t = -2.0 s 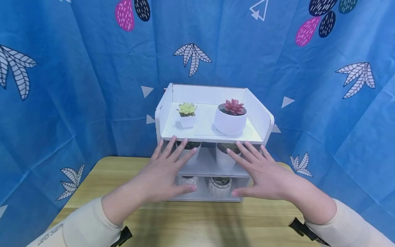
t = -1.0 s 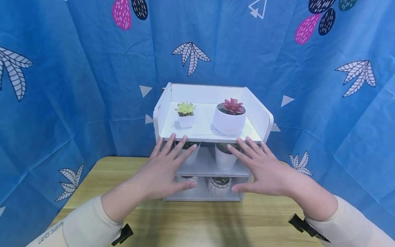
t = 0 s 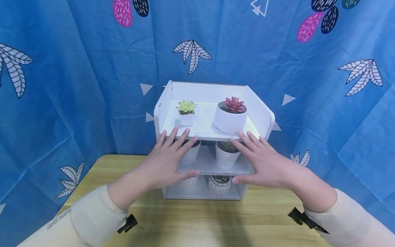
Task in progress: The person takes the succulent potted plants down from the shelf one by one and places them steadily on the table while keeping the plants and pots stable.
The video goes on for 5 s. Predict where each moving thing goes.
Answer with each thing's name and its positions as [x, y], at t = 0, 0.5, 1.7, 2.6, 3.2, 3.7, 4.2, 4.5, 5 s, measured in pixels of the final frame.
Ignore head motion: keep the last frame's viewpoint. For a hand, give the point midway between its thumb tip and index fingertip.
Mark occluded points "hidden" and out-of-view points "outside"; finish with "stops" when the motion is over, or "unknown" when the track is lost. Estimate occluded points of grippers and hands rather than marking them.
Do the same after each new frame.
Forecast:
left hand: [197, 155] [197, 150] [197, 146] [196, 142] unknown

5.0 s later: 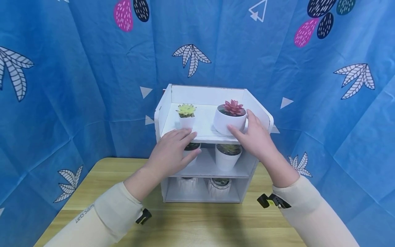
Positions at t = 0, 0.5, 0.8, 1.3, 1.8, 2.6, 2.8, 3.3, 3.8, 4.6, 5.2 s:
red succulent in round white pot: [230, 119] [230, 119] [230, 120] [230, 119] [230, 119] [232, 121] [232, 121] [234, 124] [236, 128] [242, 134] [252, 139]
right hand: [237, 116] [235, 115] [234, 114] [232, 111] [228, 111] [234, 114] [235, 114] [236, 117] [237, 120] [243, 126] [254, 131]

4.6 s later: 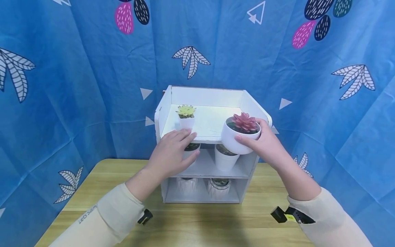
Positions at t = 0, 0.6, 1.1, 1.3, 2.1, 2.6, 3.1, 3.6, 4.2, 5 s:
red succulent in round white pot: [241, 134] [251, 139] [260, 144] [264, 146] [279, 152] [286, 155] [288, 160] [286, 164] [282, 170] [273, 176]
right hand: [242, 126] [252, 132] [262, 136] [267, 139] [283, 145] [290, 149] [293, 154] [290, 160] [284, 167] [275, 173]

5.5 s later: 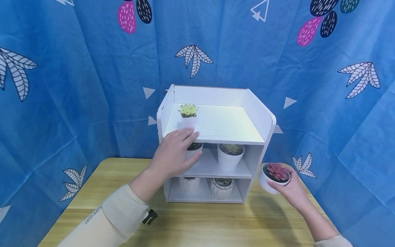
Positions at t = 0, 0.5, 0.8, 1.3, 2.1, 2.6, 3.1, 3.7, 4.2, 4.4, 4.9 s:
red succulent in round white pot: [275, 178] [272, 181] [270, 182] [266, 185] [263, 189] [262, 190] stops
right hand: [275, 175] [273, 178] [271, 179] [267, 182] [263, 186] [261, 188] stops

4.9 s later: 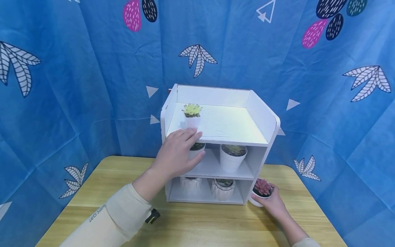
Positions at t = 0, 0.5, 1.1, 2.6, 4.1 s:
right hand: [260, 190] [260, 190] [260, 191] [267, 188] [271, 186]

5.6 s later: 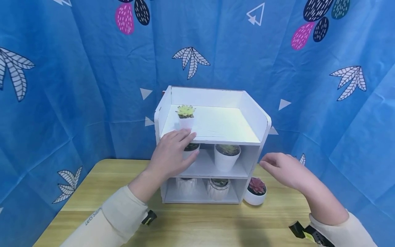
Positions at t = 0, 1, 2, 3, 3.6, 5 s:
right hand: [257, 166] [244, 147] [229, 135] stops

